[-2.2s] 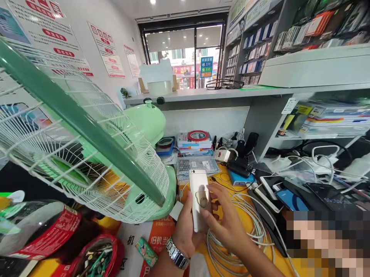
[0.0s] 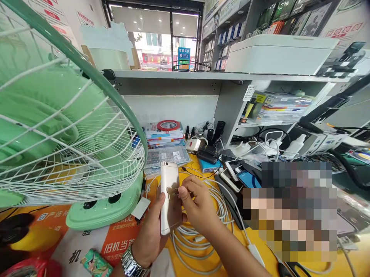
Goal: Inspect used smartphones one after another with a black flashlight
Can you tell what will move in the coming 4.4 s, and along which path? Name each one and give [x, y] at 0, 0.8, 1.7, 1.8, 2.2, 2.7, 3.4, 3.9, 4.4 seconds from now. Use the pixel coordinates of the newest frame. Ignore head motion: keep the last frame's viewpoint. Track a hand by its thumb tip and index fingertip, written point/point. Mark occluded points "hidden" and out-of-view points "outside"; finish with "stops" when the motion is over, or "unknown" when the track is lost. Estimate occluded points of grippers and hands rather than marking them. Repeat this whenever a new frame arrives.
silver smartphone with bear ring holder: [171, 197] [170, 200] [172, 205] [170, 205] [168, 200] [171, 203] [175, 206] [180, 204] [183, 204]
black flashlight: [210, 136] [210, 136] [210, 136] [210, 136] [210, 136] [210, 136] [210, 136] [211, 131] [214, 124]
left hand: [165, 195]/[173, 187] [166, 195]/[175, 194] [158, 208]/[165, 197] unknown
right hand: [180, 186]/[181, 199] [183, 193]/[180, 198] [179, 222]/[171, 217] [177, 224]/[169, 216] [170, 224]/[164, 211] [206, 189]/[196, 187] [201, 161]/[201, 145] [204, 136]/[207, 132] [221, 124]/[220, 120]

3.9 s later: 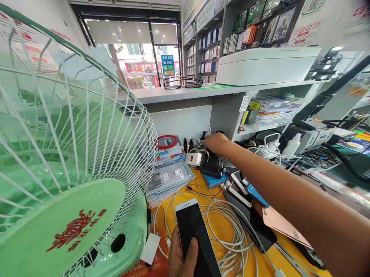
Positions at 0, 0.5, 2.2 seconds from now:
silver smartphone with bear ring holder: [196, 240] [200, 241] [175, 234]
black flashlight: [214, 147] [216, 142] [260, 227]
left hand: [191, 233]/[182, 218] [196, 240]/[188, 221] [174, 234]/[169, 212]
right hand: [205, 150]/[208, 145] [224, 142]/[222, 136] [276, 197]/[272, 213]

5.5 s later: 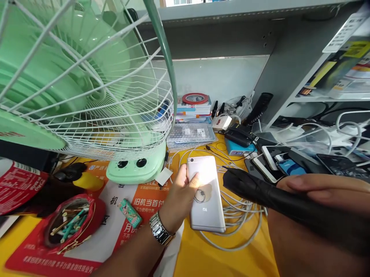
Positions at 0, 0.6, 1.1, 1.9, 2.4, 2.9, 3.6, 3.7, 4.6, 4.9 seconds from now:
silver smartphone with bear ring holder: [205, 193] [203, 186] [200, 182] [196, 180] [196, 179] [196, 179] [195, 178] [195, 178] [188, 188] [186, 188]
black flashlight: hidden hidden [292, 194] [290, 194] [288, 194] [286, 197] [286, 197] [286, 197] [285, 191] [286, 187]
left hand: [202, 171]/[203, 167] [196, 169]/[196, 158] [191, 168]/[191, 159] [186, 165]/[187, 160] [187, 166]/[186, 160] [186, 165]/[185, 167] [185, 164]/[184, 163] [185, 164]/[184, 161] [190, 163]/[194, 165] [182, 158]/[198, 168]

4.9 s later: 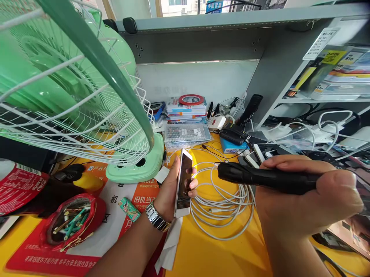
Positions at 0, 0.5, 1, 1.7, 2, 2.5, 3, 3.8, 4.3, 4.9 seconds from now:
silver smartphone with bear ring holder: [184, 183] [188, 180] [187, 180] [184, 182] [178, 182] [196, 197] [199, 192] [203, 187] [193, 187] [181, 188]
black flashlight: [269, 177] [268, 177] [271, 177] [274, 177] [275, 176] [278, 175] [283, 179] [285, 185] [287, 189] [272, 182]
left hand: [179, 156]/[195, 165] [180, 157]/[197, 158] [182, 162]/[193, 170] [194, 164]/[192, 178] [192, 178]/[181, 193] [196, 166]/[199, 183] unknown
right hand: [342, 178]/[287, 177] [340, 178]/[282, 174] [354, 178]/[284, 174] [344, 167]/[283, 173] [354, 169]/[290, 177] [361, 171]/[291, 174] [359, 162]/[302, 170] unknown

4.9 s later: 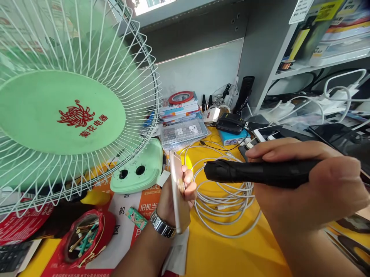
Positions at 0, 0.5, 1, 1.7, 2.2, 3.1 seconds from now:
silver smartphone with bear ring holder: [179, 191] [187, 175] [185, 170] stops
black flashlight: [261, 172] [249, 173] [252, 177] [258, 178] [259, 176] [267, 177]
left hand: [183, 168]/[184, 172] [181, 168]/[181, 165] [178, 169]/[175, 170] [175, 167]/[181, 160] stops
right hand: [341, 152]/[267, 165] [300, 153]/[259, 165] [319, 160]/[259, 170] [328, 163]/[264, 169] [331, 159]/[266, 167] unknown

